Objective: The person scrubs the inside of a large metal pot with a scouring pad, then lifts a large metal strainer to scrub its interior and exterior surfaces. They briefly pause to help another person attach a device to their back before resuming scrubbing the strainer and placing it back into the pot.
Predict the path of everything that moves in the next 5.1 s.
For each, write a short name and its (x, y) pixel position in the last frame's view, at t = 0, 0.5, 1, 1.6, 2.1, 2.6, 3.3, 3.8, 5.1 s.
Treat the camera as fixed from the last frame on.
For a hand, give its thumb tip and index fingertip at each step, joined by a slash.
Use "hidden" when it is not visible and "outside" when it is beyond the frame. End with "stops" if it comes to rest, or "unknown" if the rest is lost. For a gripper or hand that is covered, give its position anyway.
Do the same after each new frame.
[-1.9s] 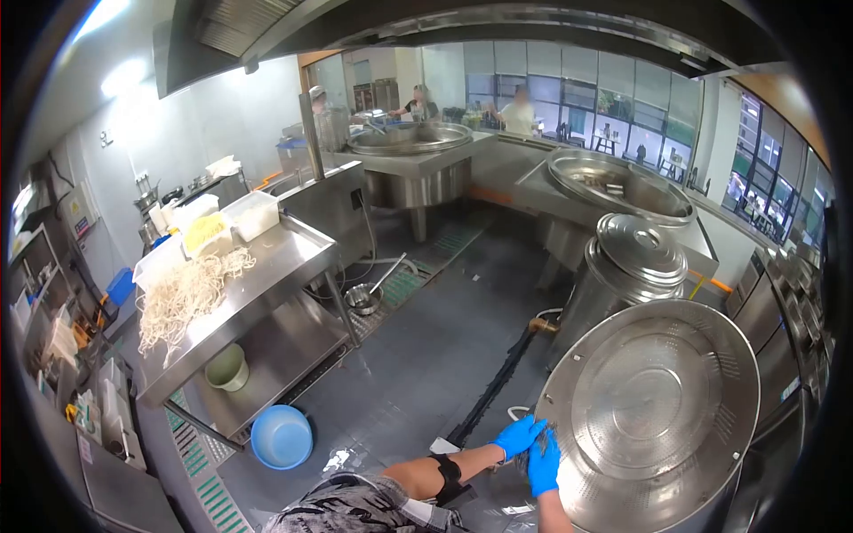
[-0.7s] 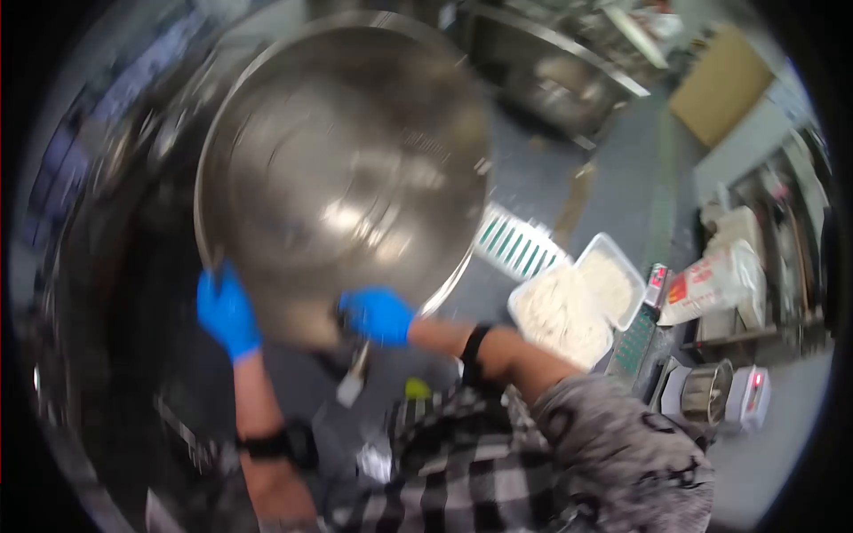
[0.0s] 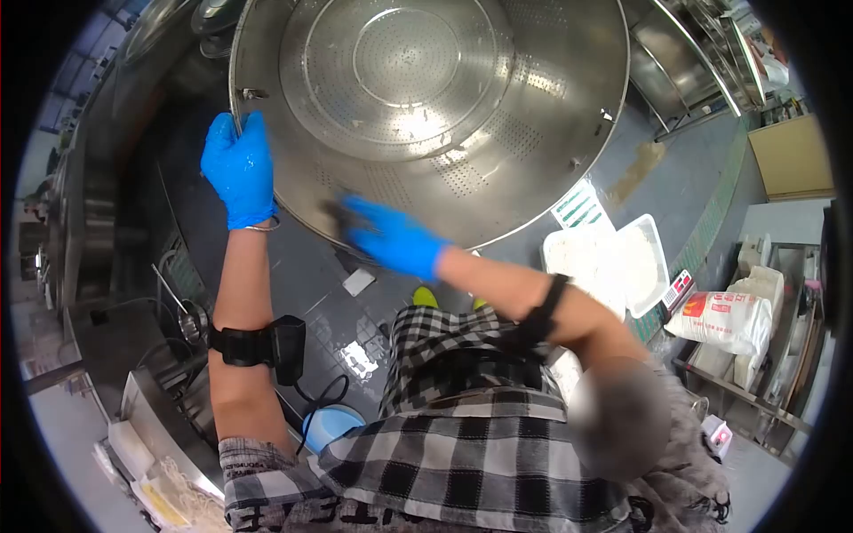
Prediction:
large perforated metal strainer: (424, 96) (421, 96) (420, 91) (422, 83) (430, 67) (434, 71) (421, 60) (420, 61) (421, 71)
steel wool scouring pad: (343, 217) (419, 234) (531, 196) (509, 145) (526, 129) (349, 198) (403, 178) (410, 228) (419, 197)
left hand: (257, 115)/(250, 137) (248, 115)/(244, 130) (248, 113)/(247, 123) outside outside (260, 64)/(255, 53) outside (255, 3)/outside (242, 18)/(217, 7)
right hand: (361, 236)/(353, 202) (434, 241)/(430, 219) (526, 215)/(526, 198) (498, 190)/(497, 174) (518, 160)/(511, 139) (332, 194)/(321, 168) (390, 197)/(388, 186) (404, 234)/(398, 219) (405, 236)/(400, 225)

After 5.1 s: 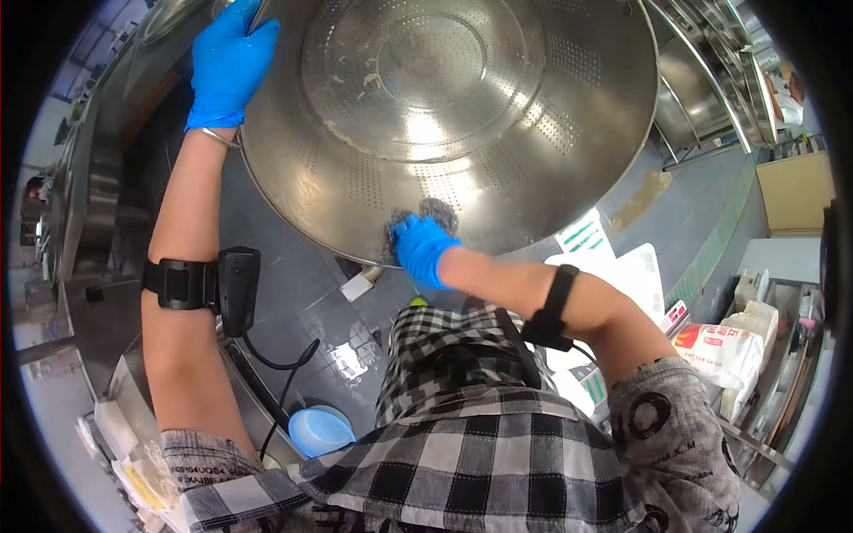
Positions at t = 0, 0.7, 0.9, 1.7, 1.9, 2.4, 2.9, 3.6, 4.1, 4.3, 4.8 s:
steel wool scouring pad: (426, 220) (375, 227) (390, 204) (298, 205) (372, 261) (422, 265) (417, 230) (483, 223) (362, 224) (340, 223) (377, 238)
left hand: (263, 24)/(238, 8) (283, 17)/outside (273, 17)/outside (270, 22)/(246, 6) (265, 30)/(241, 12) unknown
right hand: (409, 258)/(405, 245) (375, 235)/(379, 232) (387, 221)/(387, 215) (298, 229)/(299, 200) (385, 283)/(372, 270) (433, 285)/(427, 268) (417, 249)/(416, 231) (489, 244)/(486, 208) (388, 249)/(378, 227) (368, 246)/(358, 224) (382, 257)/(384, 241)

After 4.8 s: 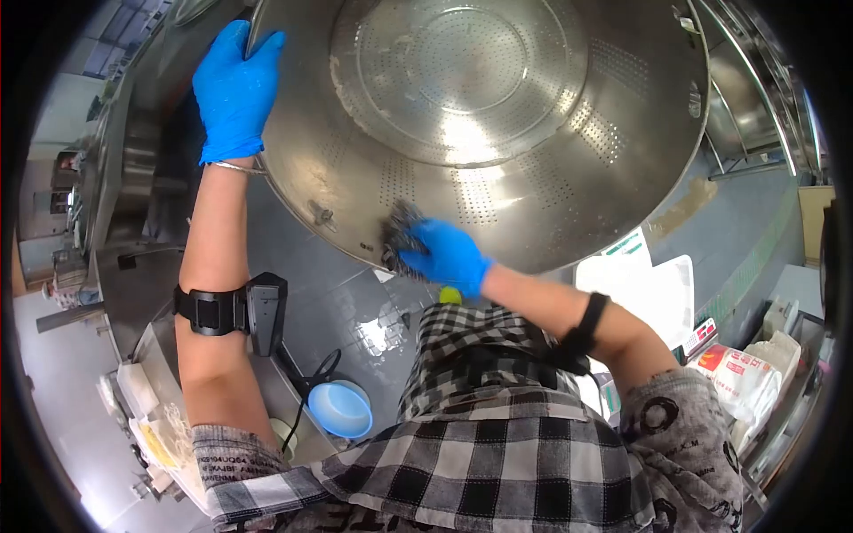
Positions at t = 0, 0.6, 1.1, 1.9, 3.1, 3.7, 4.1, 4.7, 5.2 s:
large perforated metal strainer: (477, 96) (478, 101) (478, 98) (474, 92) (492, 82) (492, 89) (521, 92) stops
steel wool scouring pad: (400, 237) (402, 229) (392, 254) (394, 214) (475, 241) (557, 207) (488, 216) (429, 213) (455, 197)
left hand: (278, 36)/(253, 26) (275, 36)/(245, 24) (271, 35)/(238, 25) (273, 49)/(259, 43) (268, 49)/(261, 42) (276, 111)/(260, 96) (328, 205)/(312, 201) (320, 216)/(320, 232) unknown
right hand: (403, 257)/(407, 240) (400, 238)/(406, 228) (392, 289)/(396, 264) (382, 226)/(394, 214) (508, 271)/(504, 266) (572, 250)/(573, 235) (508, 262)/(506, 237) (458, 269)/(450, 235) unknown

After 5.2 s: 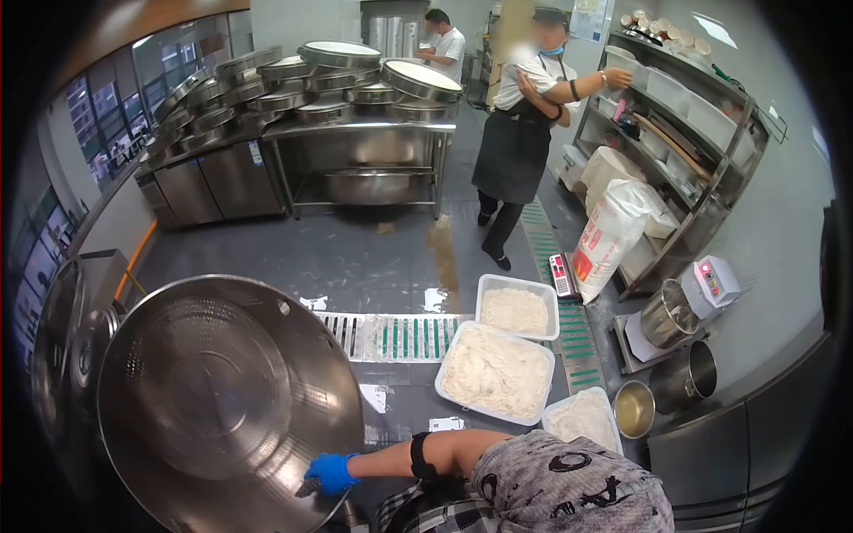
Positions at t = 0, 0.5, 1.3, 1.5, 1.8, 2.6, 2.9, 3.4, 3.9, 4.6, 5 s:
steel wool scouring pad: (303, 468) (295, 444) (301, 447) stops
pink binder clip: hidden hidden hidden hidden (381, 136) (381, 136) (381, 136) (353, 131) (340, 104) (390, 96) (436, 98)
black cable: hidden hidden hidden hidden hidden (426, 137) (426, 137) (426, 137) (455, 148) (382, 117) (420, 122)

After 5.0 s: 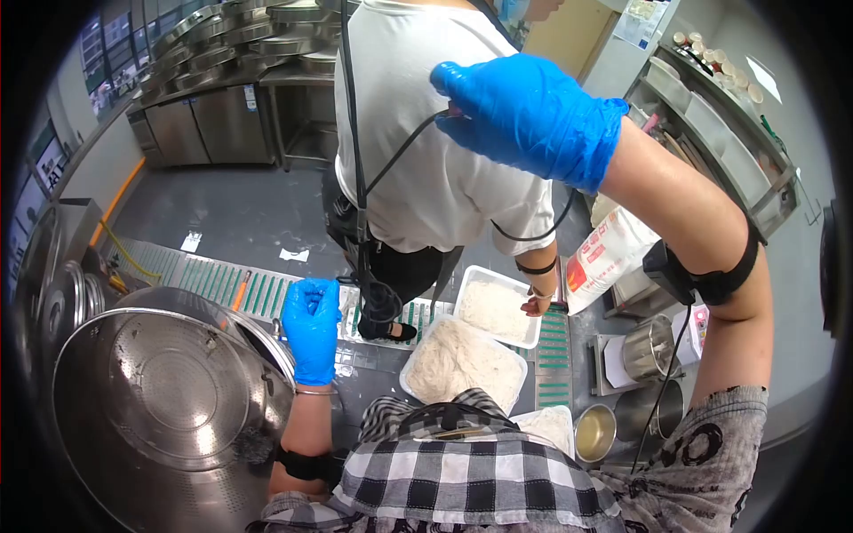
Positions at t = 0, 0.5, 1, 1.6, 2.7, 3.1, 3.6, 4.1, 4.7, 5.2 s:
pink binder clip: (453, 111) (423, 94) (383, 73) (337, 49) (424, 75) (443, 83) (409, 82) (404, 90) (405, 90) (410, 67)
black cable: (416, 133) (425, 109) (361, 101) (343, 82) (504, 81) (503, 92) (461, 106) (467, 109) (500, 117) (492, 100)
left hand: (333, 286)/(328, 288) (337, 299)/(332, 301) (367, 267)/(360, 266) (384, 135)/(378, 130) (436, 117)/(432, 119) (426, 116)/(423, 116) (400, 114)/(394, 112) (405, 113)/(400, 112) (404, 109)/(397, 109) (381, 148)/(374, 142)
right hand: (456, 119)/(459, 92) (490, 96)/(499, 88) (430, 81)/(424, 69) (389, 59)/(427, 57) (448, 73)/(463, 51) (440, 81)/(457, 58) (412, 81)/(427, 62) (422, 87)/(432, 69) (416, 96)/(431, 75) (461, 96)/(450, 56)

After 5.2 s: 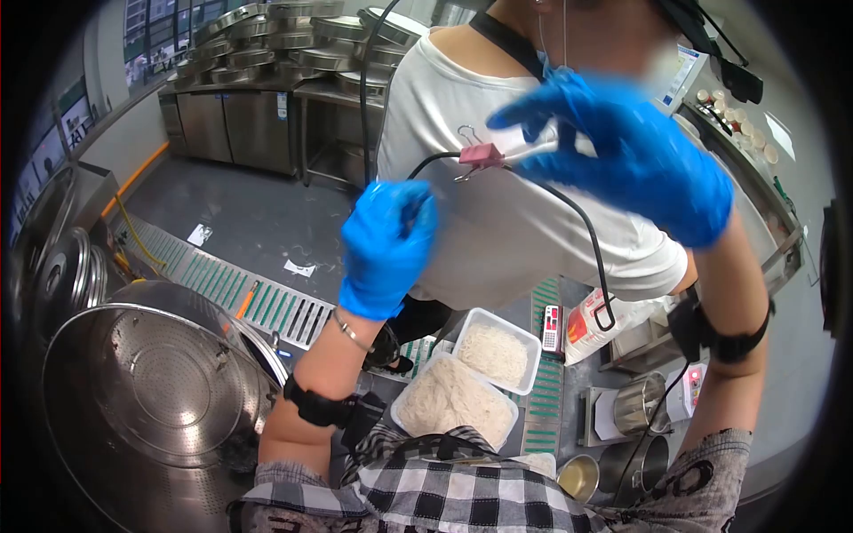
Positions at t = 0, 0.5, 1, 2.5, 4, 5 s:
blue binder clip: hidden hidden hidden (542, 134) (573, 148) (578, 158)
black cable: hidden hidden hidden (454, 168) (545, 158) (547, 147)
left hand: (429, 201)/(425, 195) (290, 329)/(284, 324) (280, 380)/(279, 382) (265, 371)/(266, 370) (557, 179)/(553, 178) (561, 158)/(563, 157)
right hand: (527, 179)/(517, 130) (415, 404)/(390, 365) (479, 387)/(473, 372) (280, 303)/(277, 245) (577, 157)/(590, 144) (584, 173)/(592, 161)

